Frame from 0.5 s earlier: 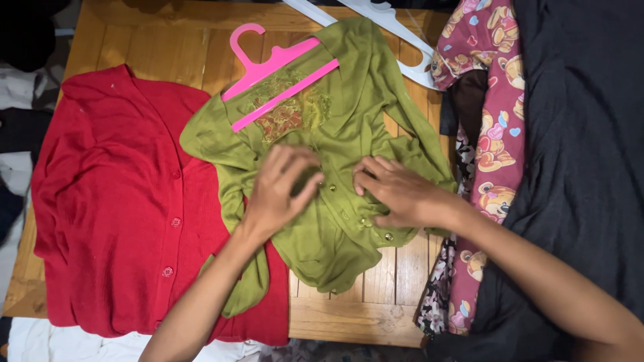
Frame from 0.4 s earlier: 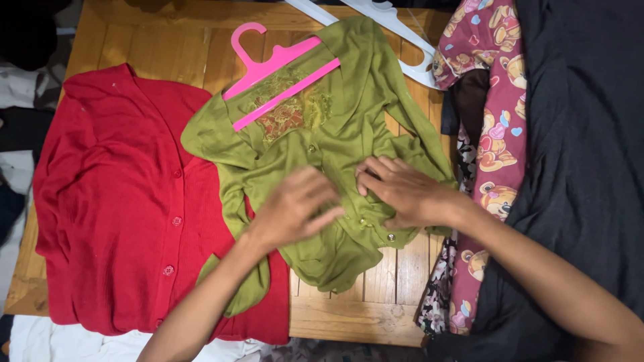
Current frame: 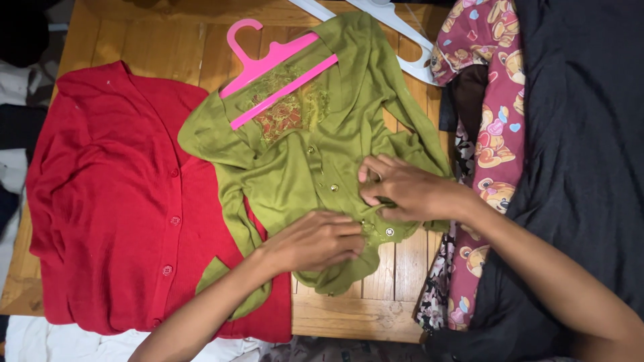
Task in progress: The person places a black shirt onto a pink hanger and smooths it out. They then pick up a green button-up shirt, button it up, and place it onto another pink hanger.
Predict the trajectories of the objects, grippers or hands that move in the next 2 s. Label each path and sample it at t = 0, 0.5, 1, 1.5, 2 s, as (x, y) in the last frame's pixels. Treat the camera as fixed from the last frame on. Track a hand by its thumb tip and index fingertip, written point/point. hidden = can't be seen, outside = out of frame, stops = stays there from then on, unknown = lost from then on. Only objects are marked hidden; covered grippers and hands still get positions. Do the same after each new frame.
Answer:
left hand: (356, 257)/(350, 252) (348, 219)/(350, 216) (329, 202)/(329, 197) (328, 211)/(334, 199) (327, 209)/(331, 200)
right hand: (381, 216)/(383, 214) (360, 207)/(364, 206) (350, 205)/(351, 202) (355, 197)/(352, 193) (354, 181)/(347, 178)

